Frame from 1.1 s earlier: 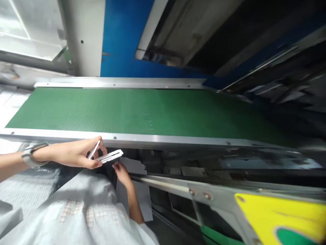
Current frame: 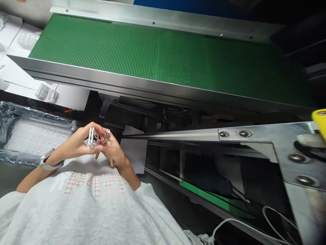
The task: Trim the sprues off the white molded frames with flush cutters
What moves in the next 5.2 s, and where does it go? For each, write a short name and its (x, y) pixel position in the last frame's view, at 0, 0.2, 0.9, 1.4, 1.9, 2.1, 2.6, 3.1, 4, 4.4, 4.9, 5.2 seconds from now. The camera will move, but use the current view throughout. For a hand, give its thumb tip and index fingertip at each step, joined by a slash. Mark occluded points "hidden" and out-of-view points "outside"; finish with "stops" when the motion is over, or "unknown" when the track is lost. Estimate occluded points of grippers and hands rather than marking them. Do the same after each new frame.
white molded plastic frames: (92, 137) (96, 141) (102, 144) (101, 146) (95, 146) (94, 145) (89, 142) (87, 141) (90, 144) (90, 144) (92, 141) (93, 146)
flush cutters with beige handles: (108, 142) (112, 146) (113, 147) (110, 148) (119, 148) (119, 145) (113, 147) (114, 143) (118, 150) (111, 154) (114, 146) (116, 154)
left hand: (104, 147)/(103, 137) (109, 151)/(109, 137) (109, 156)/(107, 132) (108, 158)/(108, 136) (103, 154)/(103, 135) (104, 154)/(104, 135) (98, 148)/(101, 132) (97, 149)/(98, 131) (100, 154)/(98, 132) (100, 154)/(99, 134) (101, 153)/(102, 132) (101, 157)/(104, 137)
right hand: (96, 145)/(98, 131) (100, 156)/(101, 132) (96, 158)/(104, 135) (91, 156)/(98, 138) (103, 155)/(108, 138) (99, 146)/(108, 134) (99, 145)/(103, 143) (95, 142)/(105, 139) (103, 147)/(113, 148) (106, 147)/(106, 145) (110, 153)/(113, 141) (115, 166)/(120, 145)

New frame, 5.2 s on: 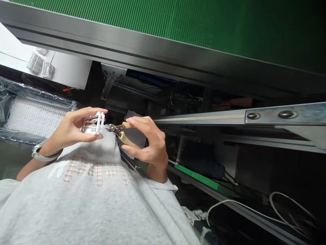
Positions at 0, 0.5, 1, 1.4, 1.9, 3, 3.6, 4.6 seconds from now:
white molded plastic frames: (94, 124) (92, 129) (92, 127) (89, 127) (88, 126) (85, 131) (86, 133) (87, 122)
flush cutters with beige handles: (122, 132) (119, 135) (119, 134) (117, 132) (114, 131) (119, 133) (124, 135) (119, 140)
left hand: (104, 136)/(108, 114) (102, 141)/(107, 118) (100, 139)/(106, 117) (99, 139)/(104, 116) (96, 137)/(102, 115) (95, 138)/(100, 117) (98, 142)/(105, 121) (98, 132)/(95, 105)
right hand: (120, 146)/(127, 121) (121, 147)/(121, 130) (122, 146)/(121, 128) (121, 143)/(116, 128) (118, 139)/(115, 126) (119, 141)/(122, 127) (125, 145)/(128, 129) (116, 150)/(123, 135)

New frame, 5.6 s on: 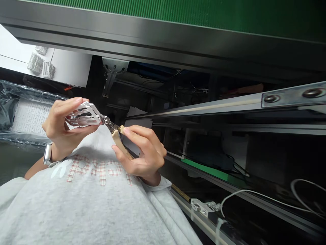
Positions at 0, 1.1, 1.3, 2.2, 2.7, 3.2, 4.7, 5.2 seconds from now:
white molded plastic frames: (84, 115) (83, 110) (82, 109) (88, 107) (97, 117) (96, 118) (97, 123) (99, 123)
flush cutters with beige handles: (117, 133) (114, 127) (114, 125) (120, 119) (123, 125) (122, 124) (125, 129) (128, 131)
left hand: (112, 138)/(111, 124) (93, 114)/(79, 93) (93, 112)/(79, 92) (104, 118)/(90, 92) (107, 134)/(108, 105) (107, 133)/(109, 107) (109, 136)/(110, 107) (112, 137)/(113, 108)
right hand: (115, 142)/(119, 130) (113, 137)/(116, 124) (112, 136)/(116, 122) (118, 135)/(123, 112) (123, 139)/(124, 116) (124, 138)/(123, 116) (127, 138)/(124, 123) (130, 138)/(127, 125)

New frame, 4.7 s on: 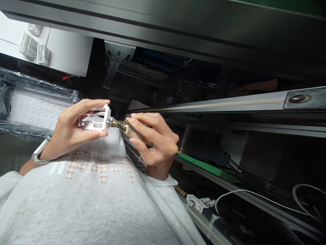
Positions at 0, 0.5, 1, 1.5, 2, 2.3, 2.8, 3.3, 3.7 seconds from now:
white molded plastic frames: (96, 119) (99, 120) (98, 120) (95, 128) (91, 116) (91, 119) (84, 98) (96, 101) (93, 98)
flush cutters with beige handles: (127, 127) (130, 129) (131, 128) (132, 124) (132, 126) (131, 125) (131, 121) (124, 123) (120, 119)
left hand: (110, 134)/(112, 102) (113, 136)/(115, 103) (112, 139)/(113, 102) (109, 140)/(109, 106) (101, 124)/(99, 98) (108, 135)/(108, 103) (99, 114)/(94, 88) (109, 112)/(102, 83) (104, 105)/(97, 77)
right hand: (130, 137)/(127, 121) (133, 137)/(130, 122) (133, 139)/(132, 122) (131, 135)/(134, 117) (130, 135)/(134, 118) (130, 135)/(133, 118) (129, 129)/(133, 113) (119, 132)/(126, 118) (116, 129)/(122, 117)

